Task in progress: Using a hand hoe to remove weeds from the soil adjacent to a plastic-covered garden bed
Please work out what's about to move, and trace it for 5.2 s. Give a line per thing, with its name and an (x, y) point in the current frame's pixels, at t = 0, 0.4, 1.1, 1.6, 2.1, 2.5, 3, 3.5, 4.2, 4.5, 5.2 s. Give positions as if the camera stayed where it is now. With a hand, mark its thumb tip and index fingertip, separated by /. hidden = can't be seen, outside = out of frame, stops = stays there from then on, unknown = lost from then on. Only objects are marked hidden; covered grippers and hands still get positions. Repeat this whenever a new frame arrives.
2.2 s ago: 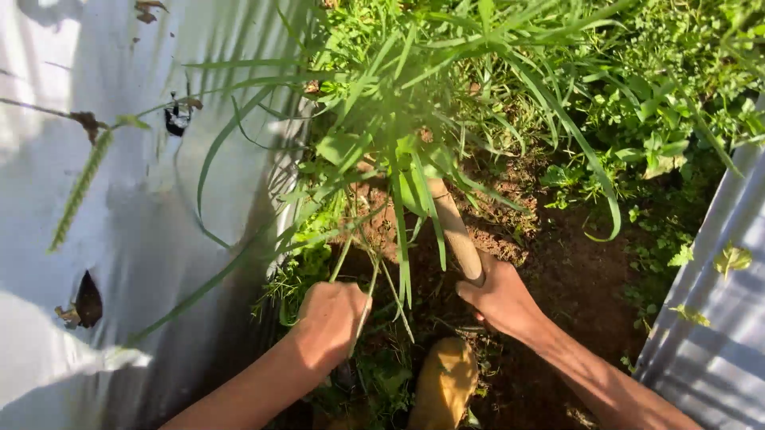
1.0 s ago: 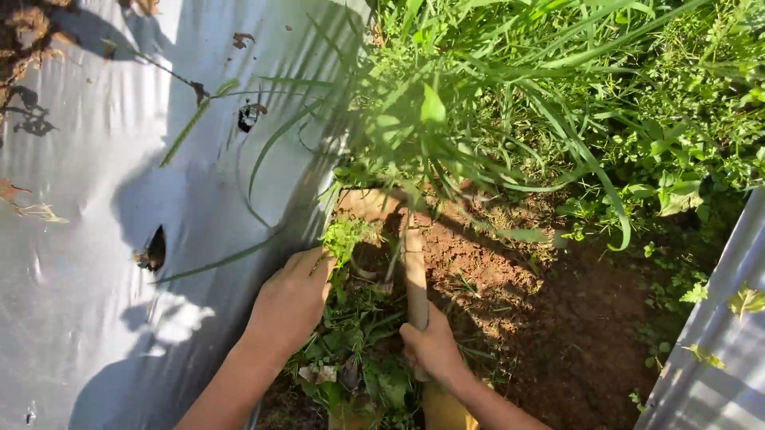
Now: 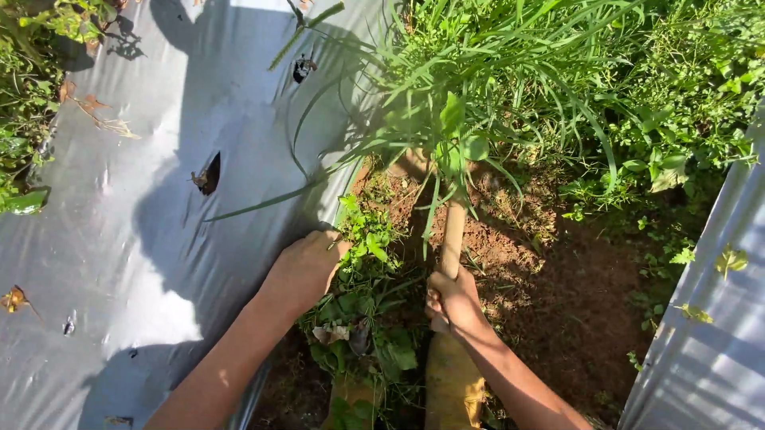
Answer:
hand hoe with wooden handle: (454, 221) (432, 248) (468, 218) (462, 230) (452, 242) (420, 286) (406, 292) (455, 250) (454, 239) (421, 263) (470, 222)
left hand: (314, 264)/(344, 248) (311, 270)/(336, 267) (330, 290)/(339, 290) (319, 308)/(324, 318) (341, 328)/(338, 339) (329, 359)/(331, 374) (336, 327)/(361, 320) (335, 278)/(336, 279) (336, 312)/(341, 322) (346, 318)/(331, 322) (329, 319)/(335, 336)
right hand: (429, 287)/(440, 287) (427, 315)/(435, 314) (437, 286)/(442, 288) (438, 297)/(447, 300) (436, 315)/(447, 314) (434, 357)/(438, 349) (425, 368)/(433, 365) (449, 311)/(449, 303) (446, 300)/(444, 298) (427, 329)/(429, 321) (434, 291)/(440, 298)

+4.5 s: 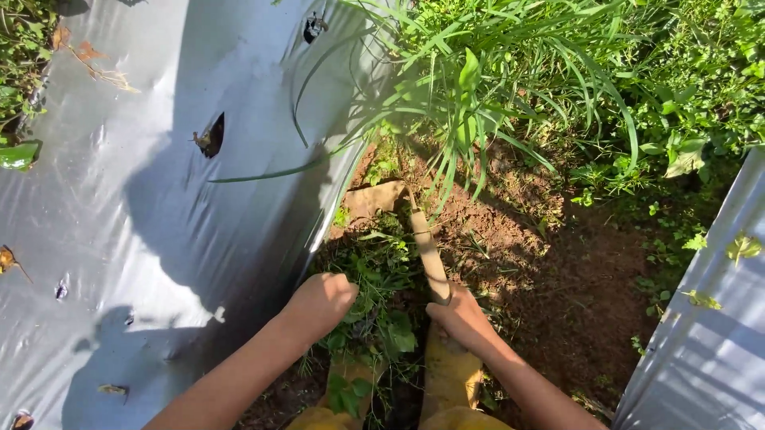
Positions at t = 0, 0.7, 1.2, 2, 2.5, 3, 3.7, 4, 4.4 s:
hand hoe with wooden handle: (426, 242) (478, 202) (471, 206) (428, 275) (428, 291) (491, 239) (503, 237) (489, 236) (492, 246)
bunch of pulled green weeds: (373, 299) (373, 299) (373, 299) (373, 299) (373, 299) (359, 307) (356, 348) (332, 384) (299, 397)
left hand: (347, 295)/(333, 298) (330, 297)/(336, 313) (340, 293)/(336, 314) (334, 295)/(341, 307) (377, 320)/(409, 271) (389, 318)/(432, 261) (352, 354)/(350, 319) (324, 389)/(313, 374) (300, 392)/(291, 390)
right hand: (429, 309)/(431, 301) (438, 271)/(444, 278) (432, 270)/(438, 266) (432, 349)/(437, 337) (435, 367)/(435, 350) (462, 313)/(475, 313) (479, 311)/(488, 313) (472, 308)/(483, 305) (478, 327)/(488, 323)

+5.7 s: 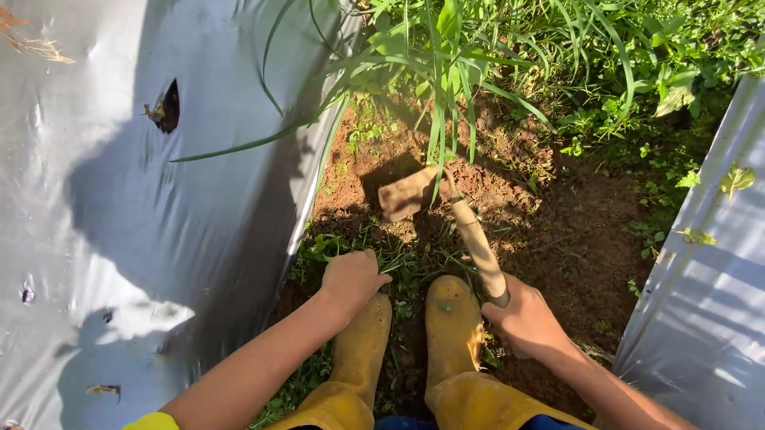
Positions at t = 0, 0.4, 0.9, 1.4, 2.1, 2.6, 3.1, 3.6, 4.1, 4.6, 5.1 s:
hand hoe with wooden handle: (470, 229) (474, 276) (467, 302) (467, 236) (456, 233) (470, 221) (467, 203) (433, 256) (433, 254) (445, 194) (456, 181)
left hand: (391, 281)/(363, 263) (374, 288)/(356, 299) (350, 289)/(354, 307) (347, 299)/(356, 316) (346, 305)/(357, 323) (349, 306)/(356, 319) (356, 302)/(355, 312) stops
right hand: (487, 310)/(493, 305) (505, 345)/(505, 335) (498, 370)/(501, 359) (475, 310)/(475, 301) (473, 310)/(471, 305) (473, 301)/(477, 296) (459, 288)/(463, 273) (451, 318)/(454, 305) (456, 324)/(465, 317) (433, 281)/(437, 276) (439, 268)/(441, 261)

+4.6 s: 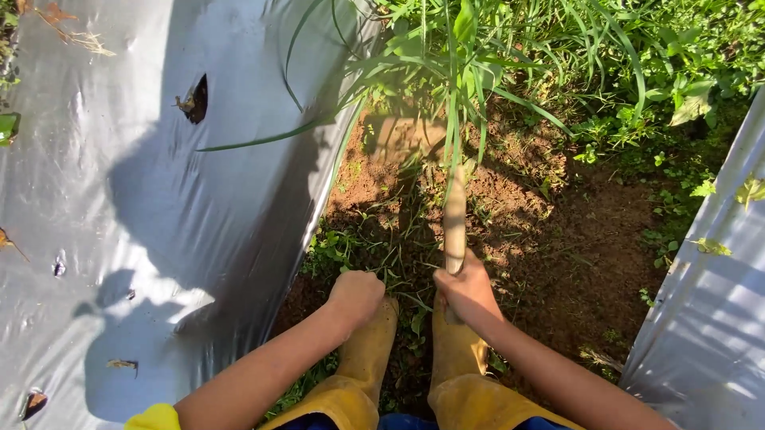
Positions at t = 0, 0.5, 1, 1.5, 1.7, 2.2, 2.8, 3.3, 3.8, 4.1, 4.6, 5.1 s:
hand hoe with wooden handle: (455, 197) (466, 183) (461, 191) (422, 222) (421, 248) (430, 236) (439, 212) (444, 201) (442, 216) (456, 215) (455, 214) (430, 248)
left hand: (363, 298)/(361, 311) (363, 298)/(361, 306) (363, 298)/(360, 308) (361, 304)/(359, 314) (355, 307)/(358, 322) (361, 308)/(359, 314) (322, 275)/(324, 267) (335, 298)/(337, 302) (321, 322)/(331, 308) (324, 312)/(337, 296) (328, 307)/(340, 293) (358, 291)/(378, 279)
right hand: (441, 282)/(444, 277) (447, 269)/(449, 262) (429, 274)/(430, 272) (422, 301)/(425, 297) (434, 319)/(442, 315) (453, 308)/(449, 295) (454, 288)/(450, 268) (444, 277)/(450, 255) (437, 296)/(445, 292) (448, 293)/(455, 290) (441, 293)/(447, 287) (450, 320)/(453, 307)

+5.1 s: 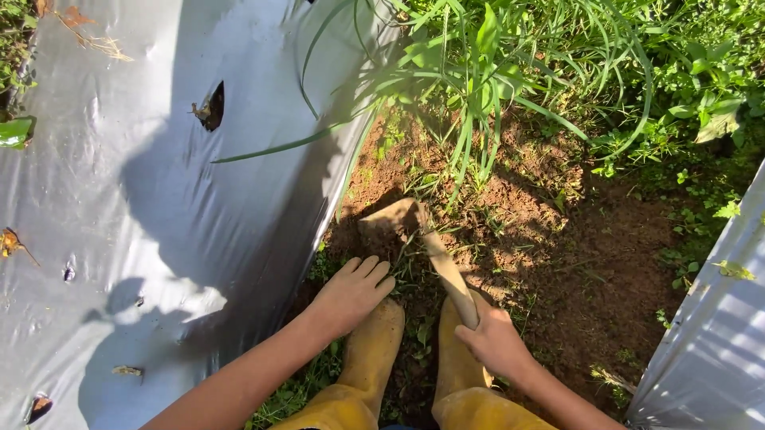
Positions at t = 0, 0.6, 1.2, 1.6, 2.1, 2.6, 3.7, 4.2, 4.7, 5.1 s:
hand hoe with wooden handle: (440, 256) (477, 244) (523, 192) (483, 270) (480, 238) stops
left hand: (365, 295)/(385, 285) (415, 294)/(440, 287) (332, 320)/(333, 332) (336, 348)/(333, 357) (312, 275)/(313, 275) (321, 274)/(320, 278) (325, 305)/(346, 292) (334, 265)/(340, 265) (340, 267)/(341, 276) (337, 303)/(347, 298)
right hand: (458, 330)/(460, 316) (483, 323)/(492, 322) (506, 278)/(517, 253) (501, 347)/(508, 347) (491, 319)/(497, 319) (490, 318)/(491, 317) stops

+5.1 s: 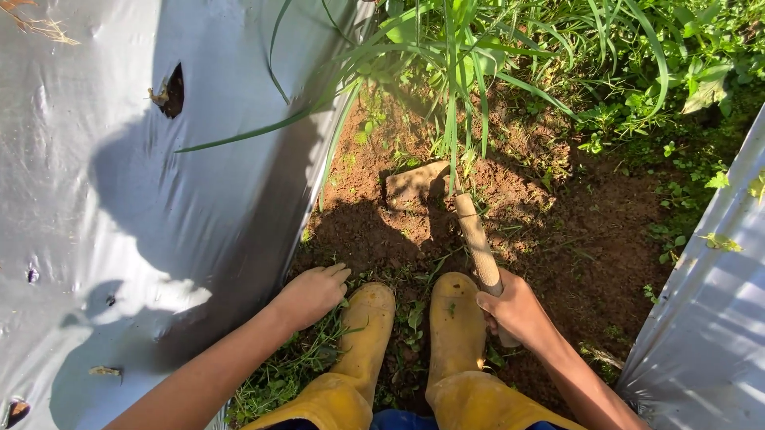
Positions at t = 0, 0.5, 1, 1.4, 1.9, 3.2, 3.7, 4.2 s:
hand hoe with wooden handle: (471, 223) (472, 224) (473, 226) (473, 281) (499, 261) (531, 154) (528, 168) (564, 197)
left hand: (327, 293)/(337, 288) (330, 268)/(336, 258) (321, 283)/(329, 296) (319, 284)/(326, 301) (344, 284)/(336, 269) (356, 275)/(346, 272) (376, 275)/(364, 271) (380, 287)/(389, 291)
right hand: (482, 299)/(483, 297) (480, 295)/(482, 294) (495, 305)/(501, 301) (504, 348)/(509, 341) (509, 333)/(511, 330) (486, 229)/(496, 209) (490, 251)/(499, 232) (519, 266)/(528, 262)

